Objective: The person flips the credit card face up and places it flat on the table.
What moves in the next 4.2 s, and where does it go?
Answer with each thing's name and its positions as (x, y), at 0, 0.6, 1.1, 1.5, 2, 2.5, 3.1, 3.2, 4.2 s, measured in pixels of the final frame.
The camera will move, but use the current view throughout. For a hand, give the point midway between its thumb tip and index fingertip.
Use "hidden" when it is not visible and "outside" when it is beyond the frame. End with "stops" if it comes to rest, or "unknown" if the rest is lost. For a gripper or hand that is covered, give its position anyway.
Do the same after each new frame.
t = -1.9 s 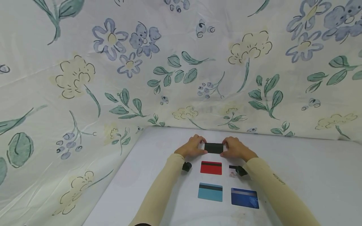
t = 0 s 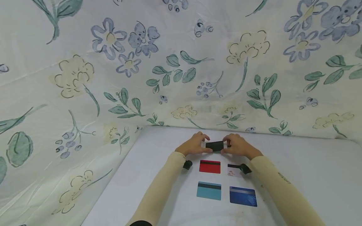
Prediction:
left hand: (201, 145) (205, 144) (207, 145) (209, 146) (210, 146) (210, 145) (207, 142) stops

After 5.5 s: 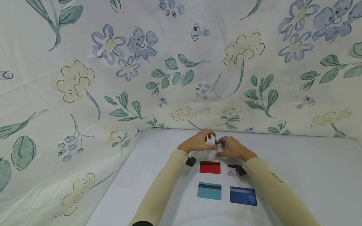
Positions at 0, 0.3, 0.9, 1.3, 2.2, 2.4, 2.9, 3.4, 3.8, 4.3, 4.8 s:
black credit card: (216, 143) (216, 144) (214, 144) (214, 144) (213, 146) (213, 146) (212, 148) stops
left hand: (207, 142) (205, 141) (202, 141) (201, 142) (198, 145) (198, 145) (197, 148) stops

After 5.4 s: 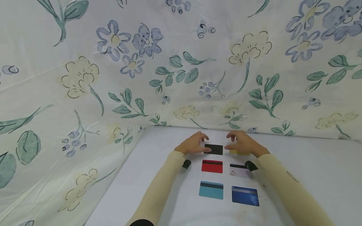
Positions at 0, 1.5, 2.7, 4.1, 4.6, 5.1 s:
left hand: (200, 145) (218, 146) (221, 148) stops
right hand: (215, 143) (236, 148) stops

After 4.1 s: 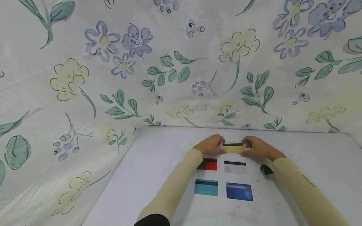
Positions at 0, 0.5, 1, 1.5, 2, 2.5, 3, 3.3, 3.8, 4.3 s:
left hand: (215, 147) (215, 148) (216, 148) (217, 146) (221, 144) (225, 143) (227, 144) (228, 144) (228, 144) (225, 142)

